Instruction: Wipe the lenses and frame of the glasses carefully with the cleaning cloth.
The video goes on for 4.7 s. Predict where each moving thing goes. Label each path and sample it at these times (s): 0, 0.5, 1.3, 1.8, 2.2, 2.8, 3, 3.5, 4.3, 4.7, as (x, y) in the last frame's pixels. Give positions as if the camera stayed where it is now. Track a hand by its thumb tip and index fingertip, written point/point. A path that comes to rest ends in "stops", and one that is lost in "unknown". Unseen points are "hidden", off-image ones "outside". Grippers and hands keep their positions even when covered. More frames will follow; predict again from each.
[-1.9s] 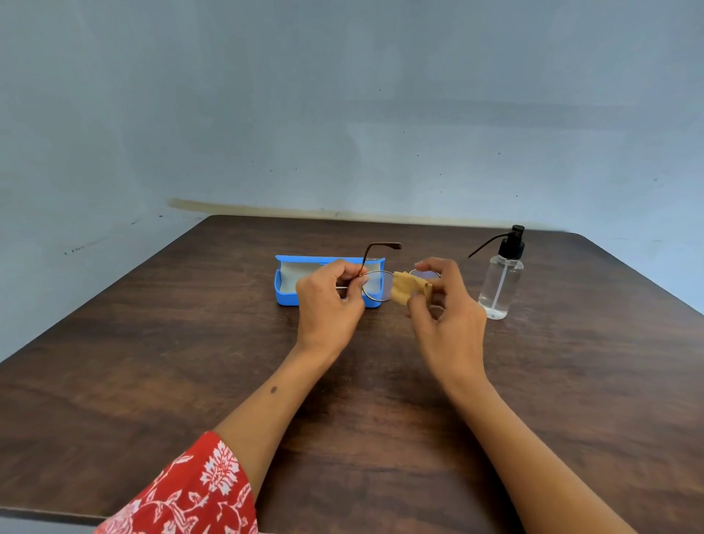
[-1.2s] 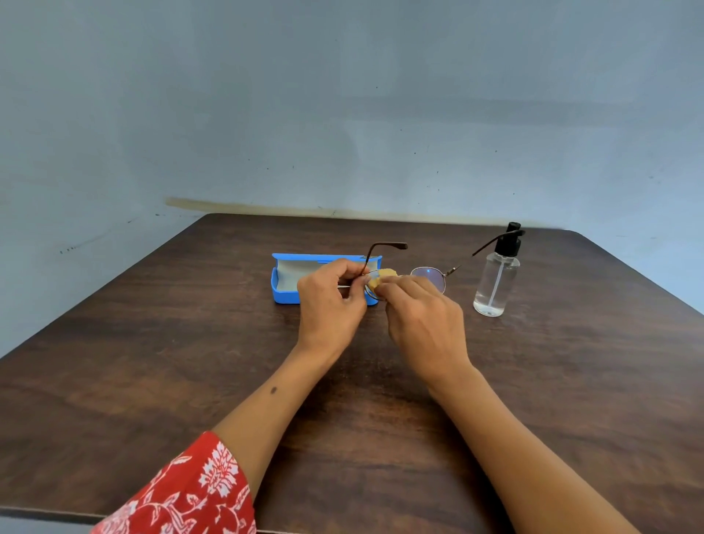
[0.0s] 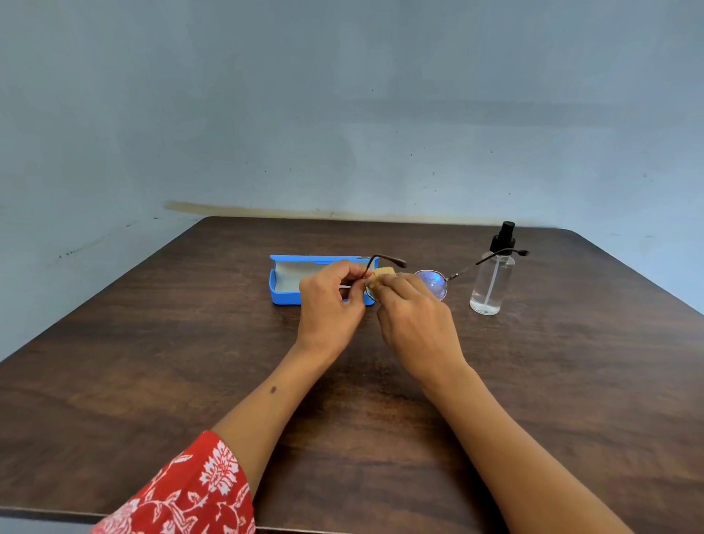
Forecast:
yellow cleaning cloth: (381, 276) (373, 285) (379, 280) (372, 282) (366, 285) (365, 286) (376, 281) (368, 285) stops
right hand: (388, 314)/(380, 293) (378, 321)/(376, 299) (384, 318)/(381, 300) (378, 319)/(372, 298) (373, 324)/(369, 305) (372, 323)/(369, 307) (382, 320)/(380, 301) (375, 322)/(373, 304) stops

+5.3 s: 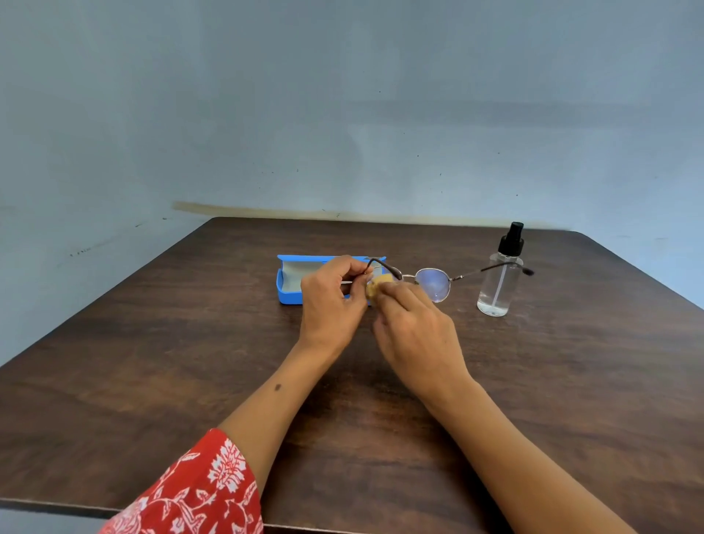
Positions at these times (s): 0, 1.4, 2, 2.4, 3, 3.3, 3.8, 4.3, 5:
yellow cleaning cloth: (380, 283) (374, 283) (376, 284) (376, 283) (374, 286) (390, 291) (414, 277) (385, 280) (384, 277)
right hand: (383, 320)/(381, 304) (379, 321)/(376, 307) (380, 321)/(376, 304) (387, 318)/(382, 301) (391, 293)/(381, 283) (411, 284)/(405, 276) (415, 285)/(420, 266) (395, 305)/(386, 296) (400, 311)/(388, 296)

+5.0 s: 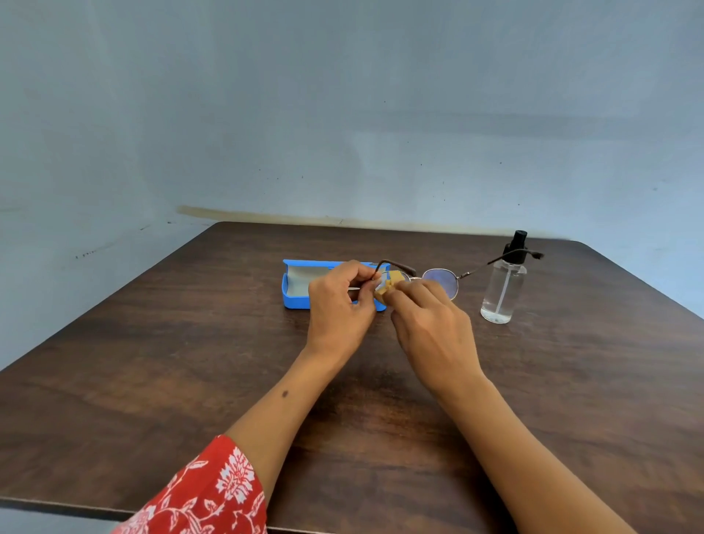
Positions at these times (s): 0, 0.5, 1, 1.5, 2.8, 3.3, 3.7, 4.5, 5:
right hand: (405, 317)/(394, 302) (410, 314)/(402, 299) (410, 309)/(400, 298) (407, 298)/(400, 278) (400, 312)/(388, 298) (400, 319)/(388, 305) stops

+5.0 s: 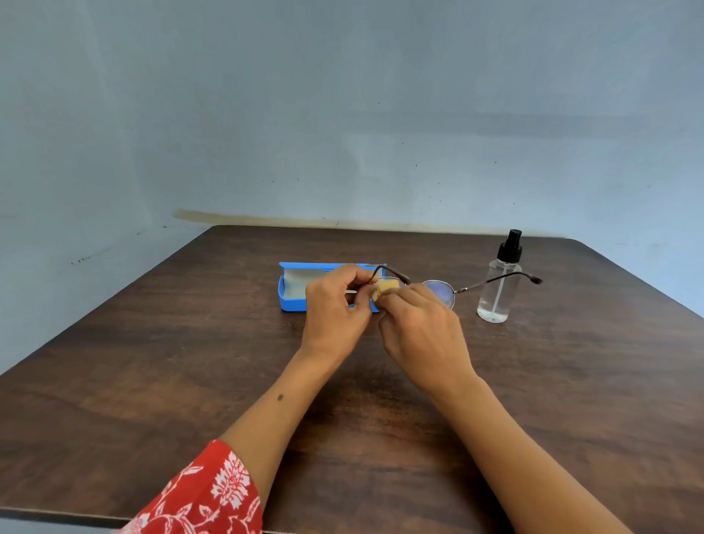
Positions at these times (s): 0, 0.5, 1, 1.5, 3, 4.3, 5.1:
metal-framed eyeglasses: (415, 284) (412, 285) (412, 284) (412, 279) (410, 286) (400, 283) (386, 277)
yellow cleaning cloth: (384, 287) (382, 290) (382, 289) (386, 285) (379, 296) (422, 324) (414, 313)
left hand: (367, 286)/(376, 282) (367, 285)/(374, 282) (367, 282)/(373, 283) (369, 284)/(374, 279) (365, 284)/(372, 281) (358, 281)/(359, 275) (340, 281)/(349, 277)
right hand: (395, 322)/(386, 309) (394, 324)/(385, 313) (395, 322)/(385, 312) (397, 314)/(391, 301) (390, 323)/(386, 317) (439, 313)/(436, 292) (427, 321)/(415, 305)

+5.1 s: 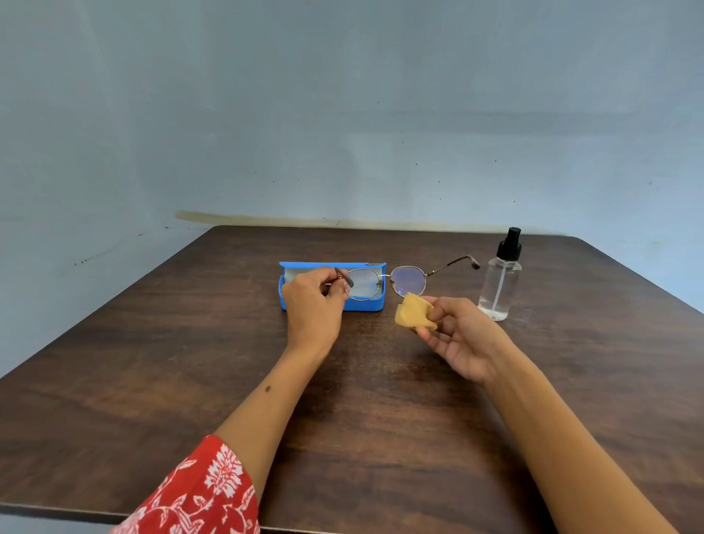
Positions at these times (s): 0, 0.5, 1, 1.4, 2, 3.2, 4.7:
yellow cleaning cloth: (414, 312) (418, 275) (417, 280) (420, 275) (413, 277) (424, 276) (417, 284)
right hand: (427, 319)/(414, 303) (424, 288)/(421, 284) (415, 300)/(412, 294) (422, 302)/(417, 286) (413, 302)/(406, 282) (430, 302)/(421, 277) (423, 313)/(413, 288)

